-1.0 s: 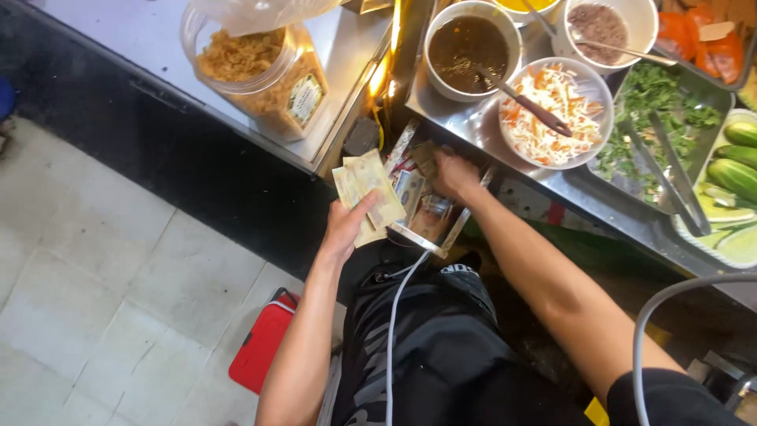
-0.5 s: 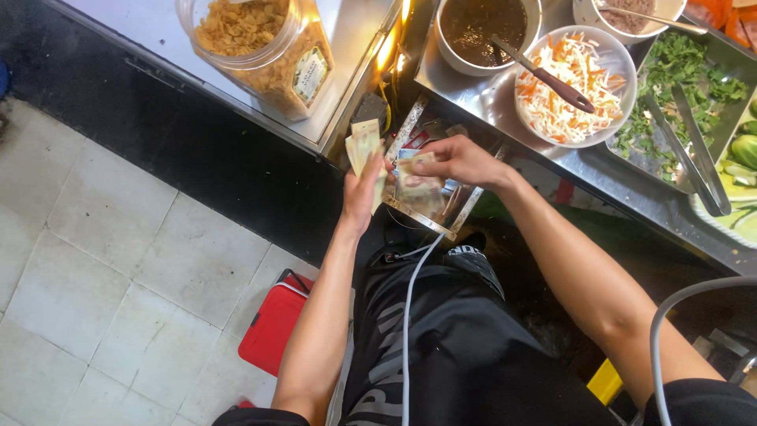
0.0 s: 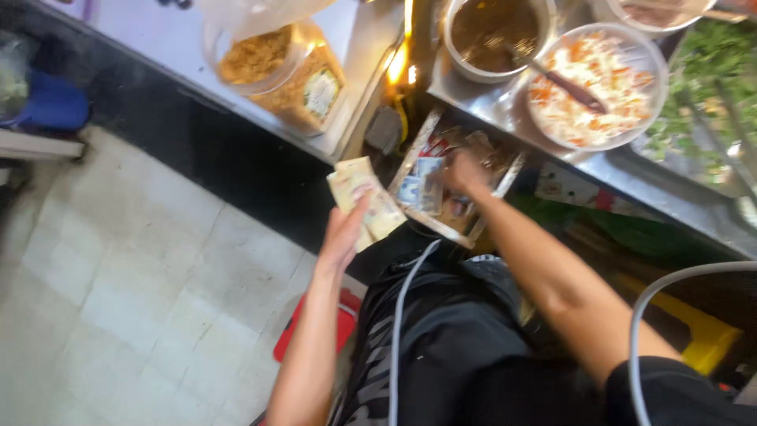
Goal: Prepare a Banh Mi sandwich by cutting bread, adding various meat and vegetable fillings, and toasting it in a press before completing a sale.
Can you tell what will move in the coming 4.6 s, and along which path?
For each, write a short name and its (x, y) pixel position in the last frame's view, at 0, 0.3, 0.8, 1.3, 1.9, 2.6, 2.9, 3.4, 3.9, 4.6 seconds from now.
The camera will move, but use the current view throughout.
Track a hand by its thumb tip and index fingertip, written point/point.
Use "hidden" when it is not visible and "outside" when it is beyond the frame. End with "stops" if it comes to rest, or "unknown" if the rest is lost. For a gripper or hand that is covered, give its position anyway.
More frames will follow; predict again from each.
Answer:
stack of banknotes: (364, 201) (356, 192) (607, 203) outside outside outside outside outside outside outside
blue banknote: (426, 180) (443, 159) hidden hidden hidden hidden hidden hidden hidden hidden
left hand: (369, 196)/(372, 184) (363, 185)/(377, 175) (620, 196)/(633, 198) outside outside outside outside outside outside outside
right hand: (429, 176)/(447, 171) (440, 152)/(442, 147) (616, 217)/(616, 199) outside outside outside outside outside outside outside

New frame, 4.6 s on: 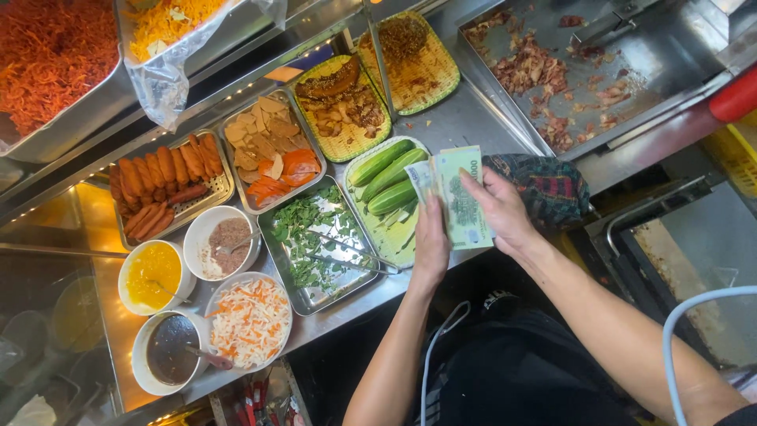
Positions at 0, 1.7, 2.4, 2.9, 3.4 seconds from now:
dark patterned cloth: (544, 187) (544, 187) (529, 195) (585, 187) (578, 256)
left hand: (426, 198)/(439, 182) (372, 311)/(390, 310) (445, 297)/(447, 281) (488, 292)/(459, 240) (550, 257)/(557, 237)
right hand: (465, 178)/(454, 172) (466, 78)/(456, 84) (529, 214)/(562, 190) (635, 184)/(630, 179) (579, 285)/(607, 233)

